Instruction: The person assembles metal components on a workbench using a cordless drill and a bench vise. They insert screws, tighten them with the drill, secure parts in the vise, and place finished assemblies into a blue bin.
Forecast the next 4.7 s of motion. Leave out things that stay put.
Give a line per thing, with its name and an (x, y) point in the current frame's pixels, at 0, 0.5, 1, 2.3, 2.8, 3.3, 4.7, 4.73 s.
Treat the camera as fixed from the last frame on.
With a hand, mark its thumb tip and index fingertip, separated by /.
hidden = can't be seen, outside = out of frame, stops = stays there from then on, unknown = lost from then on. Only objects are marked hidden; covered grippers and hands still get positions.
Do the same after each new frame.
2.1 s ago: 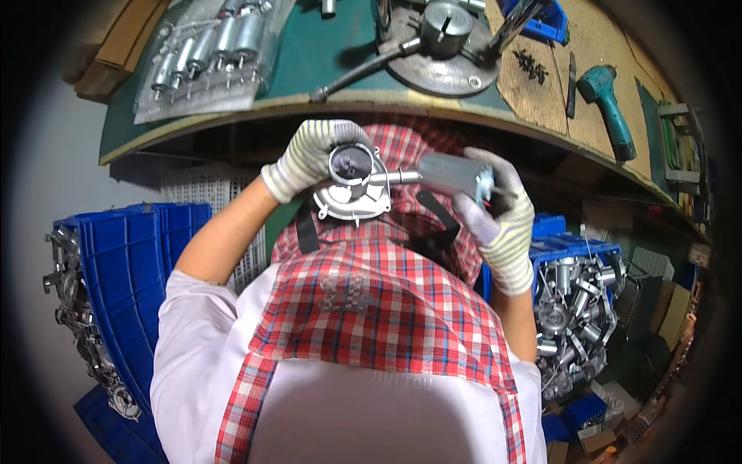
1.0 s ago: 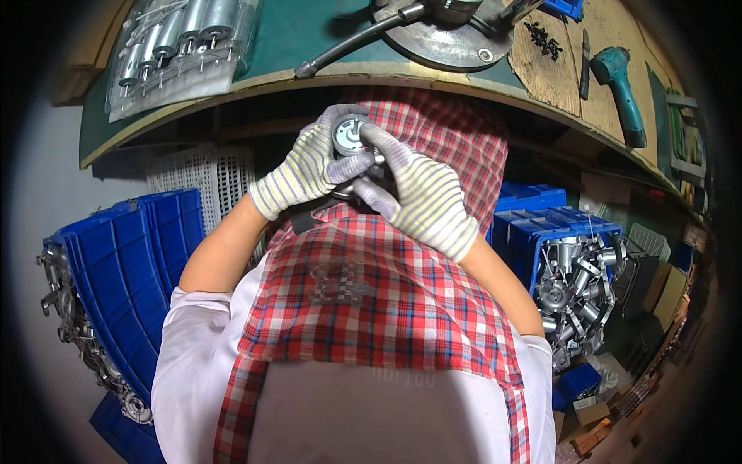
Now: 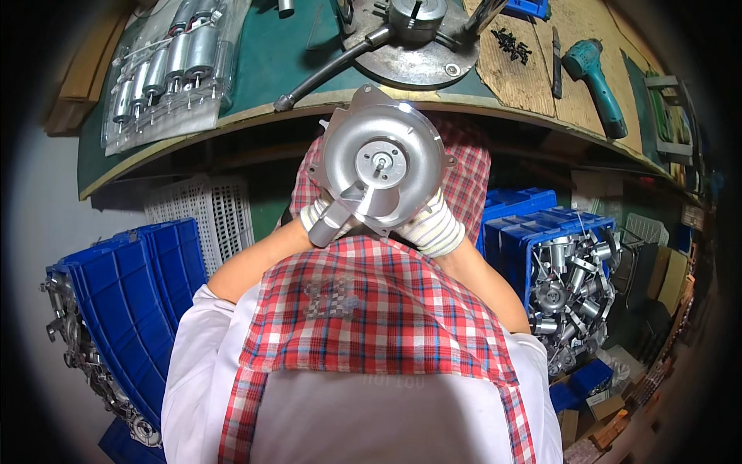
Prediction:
round silver pump housing with side spout: (380, 162) (379, 170) (295, 114) (372, 161) (348, 123) (256, 81) (374, 131) (378, 131)
silver cylindrical motor with wire: (380, 165) (379, 172) (355, 127) (373, 163) (348, 123) hidden hidden hidden
left hand: (370, 188)/(371, 152) (364, 179)/(364, 141) (346, 123)/(336, 91) (380, 162)/(365, 122) (340, 127)/(341, 94) (284, 96)/(283, 79) (369, 141)/(355, 99) (373, 142)/(360, 98)
right hand: (397, 167)/(388, 159) (395, 171)/(381, 162) (426, 118)/(361, 148) (372, 220)/(370, 176) (397, 152)/(383, 147) (540, 89)/(535, 87) (480, 98)/(474, 93) (458, 114)/(451, 107)

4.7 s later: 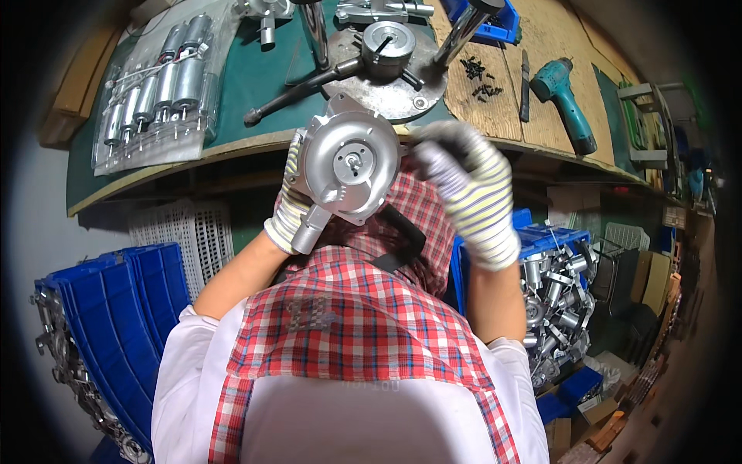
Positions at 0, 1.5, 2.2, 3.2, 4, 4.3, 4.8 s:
round silver pump housing with side spout: (351, 162) (345, 166) (339, 162) (351, 168) (294, 210) stops
teal cordless drill: (561, 99) (561, 99) (561, 99) (561, 99) (616, 104) (524, 224) (414, 249)
small black screw: hidden hidden (486, 95) (356, 181) hidden hidden hidden
left hand: (347, 173)/(336, 130) (363, 178)/(359, 143) (344, 170)/(323, 129) (348, 180)/(337, 141) (290, 211)/(293, 186) (294, 204)/(300, 178) (295, 205)/(301, 182)
right hand: (422, 147)/(416, 141) (358, 171)/(362, 157) (476, 95)/(495, 103) (371, 179)/(386, 176) (584, 121)/(585, 112) (521, 247)/(510, 209) (417, 284)/(398, 271)

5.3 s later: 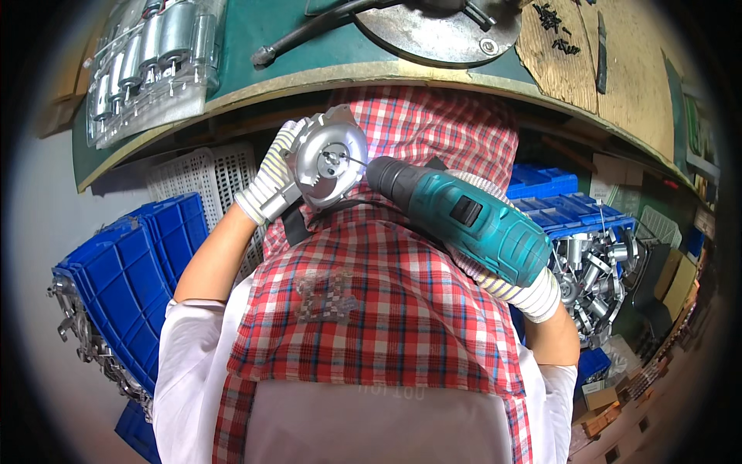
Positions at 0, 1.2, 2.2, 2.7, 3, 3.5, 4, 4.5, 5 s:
round silver pump housing with side spout: (329, 160) (334, 157) (336, 158) (335, 153) (333, 153) (333, 152) (317, 127) outside outside
teal cordless drill: (466, 217) (476, 223) (463, 219) (473, 233) (453, 232) (447, 234) (591, 238) (669, 200) (645, 83)
left hand: (321, 162)/(327, 130) (328, 151)/(339, 133) (299, 121)/(316, 113) (320, 152)/(327, 128) (324, 154)/(332, 129) (320, 145)/(333, 128) (297, 90)/(332, 77) outside outside
right hand: (470, 257)/(452, 236) (468, 252)/(453, 217) (468, 258)/(470, 225) (473, 256)/(454, 219) (458, 251)/(442, 201) (440, 242)/(432, 191) (594, 273)/(596, 207) (657, 201)/(663, 181) (648, 99)/(664, 83)

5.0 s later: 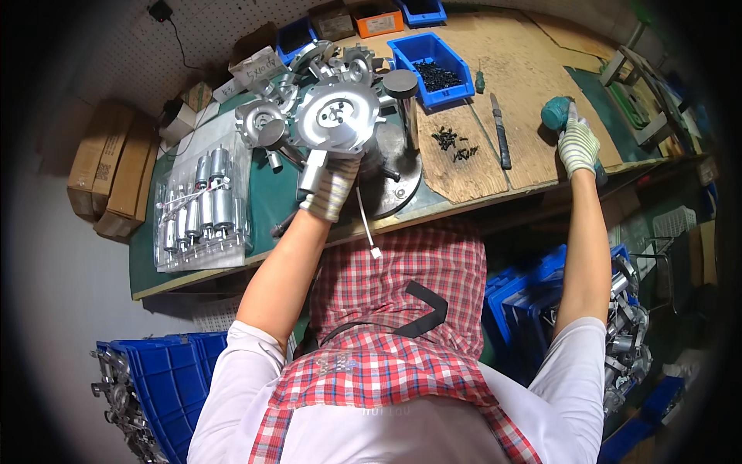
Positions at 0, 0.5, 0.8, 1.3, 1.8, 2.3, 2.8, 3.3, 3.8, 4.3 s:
round silver pump housing with side spout: (336, 118) (352, 117) (363, 117) (366, 115) (365, 110) (367, 112) (368, 110) (363, 112) (334, 119) (334, 119)
long steel vise lever: (285, 223) (298, 229) (305, 232) (317, 238) (345, 223) (351, 227) (399, 219) (443, 195) (460, 175) (463, 178)
left hand: (349, 134)/(351, 119) (355, 155)/(357, 135) (381, 155)/(384, 128) (369, 150)/(393, 134) (362, 152)/(381, 131) (375, 149)/(377, 141) (379, 147)/(373, 139) (368, 150)/(370, 135) (295, 144)/(284, 129) (320, 61)/(299, 48)
right hand: (571, 134)/(575, 105) (433, 221)/(420, 201) (325, 271)/(322, 256) (302, 253)/(315, 251) (311, 258)/(320, 247) (317, 264)/(326, 252) (394, 259)/(387, 242) (492, 187)/(492, 159) (506, 165)/(503, 143) (505, 168)/(502, 151)

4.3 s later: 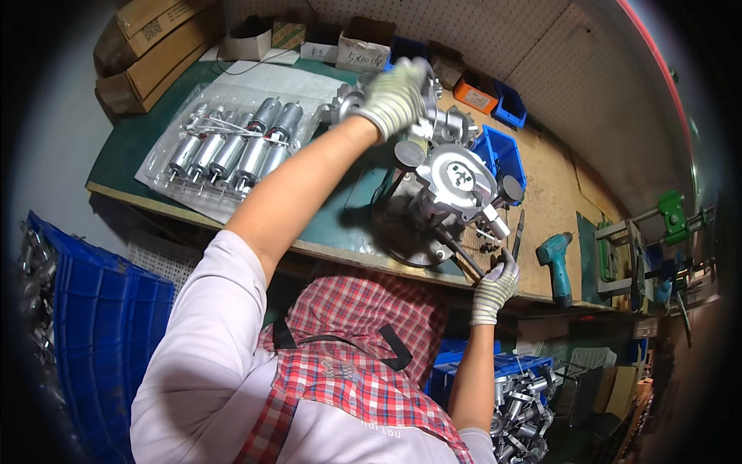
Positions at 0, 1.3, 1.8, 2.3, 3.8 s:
teal cordless drill: (556, 262) (625, 204) (581, 125) (579, 116) (526, 106)
cast silver housing with motor socket: (415, 81) hidden (406, 94) stops
left hand: (429, 99)/(418, 74) (544, 166)/(551, 85) (543, 174)/(560, 145) (536, 144)/(534, 143) (526, 143)/(526, 97)
right hand: (500, 264)/(504, 250) (605, 226)/(601, 219) (564, 158)/(563, 145) (558, 144)/(554, 115) (572, 64)/(559, 65)

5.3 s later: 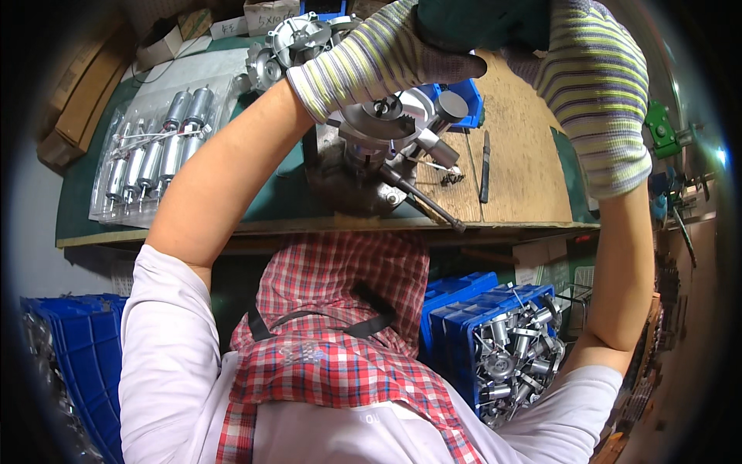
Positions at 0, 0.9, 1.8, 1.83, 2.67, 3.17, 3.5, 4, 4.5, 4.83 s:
teal cordless drill: (481, 23) (481, 18) (472, 19) (470, 19) (476, 25) (458, 26) (468, 24) (533, 111) (551, 147) (518, 169)
long steel vise lever: (425, 201) (425, 201) (425, 201) (425, 201) (425, 201) (425, 201) (425, 201) (425, 201) (419, 194) (406, 201)
left hand: (489, 78)/(507, 38) (492, 75)/(499, 46) (479, 51)/(499, 0) (483, 52)/(505, 3) (473, 76)/(483, 28) (482, 83)/(488, 47) (481, 74)/(482, 36) (544, 33)/outside (459, 251)/(484, 231) (463, 250)/(452, 244)
right hand: (538, 20)/outside outside (454, 0)/outside outside (535, 12)/outside outside outside (566, 9)/outside (546, 161)/(563, 139) (519, 182)/(530, 155)

